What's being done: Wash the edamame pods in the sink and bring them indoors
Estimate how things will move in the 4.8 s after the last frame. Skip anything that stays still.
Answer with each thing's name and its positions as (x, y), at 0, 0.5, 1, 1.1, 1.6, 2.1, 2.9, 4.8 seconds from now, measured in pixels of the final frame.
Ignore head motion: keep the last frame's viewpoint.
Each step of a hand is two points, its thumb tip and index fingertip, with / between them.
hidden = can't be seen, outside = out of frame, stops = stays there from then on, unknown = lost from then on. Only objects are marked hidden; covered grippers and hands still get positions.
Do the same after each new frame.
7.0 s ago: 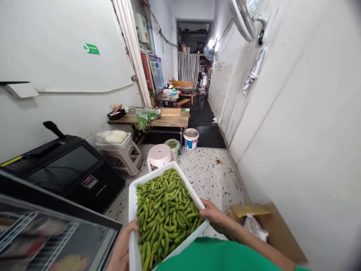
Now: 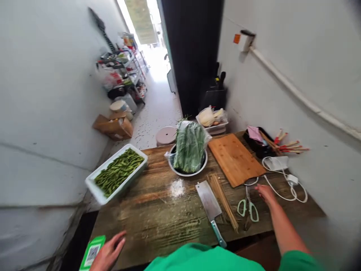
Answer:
white tray of edamame pods: (118, 172) (111, 177) (119, 198) (123, 206) (141, 212) (142, 215) (144, 222) (144, 222)
green-handled scissors: (248, 206) (243, 205) (249, 232) (242, 232) (188, 219) (191, 221) (191, 221) hidden
metal bowl with bagged greens: (188, 151) (188, 151) (188, 151) (188, 151) (188, 151) (188, 151) (186, 153) (181, 162)
right hand: (255, 185)/(253, 191) (239, 211)/(247, 205) (244, 228)/(246, 230) (236, 235)/(237, 230) (189, 233)/(189, 217) (190, 193)/(193, 192) (193, 170)/(192, 171) (184, 215)/(184, 209)

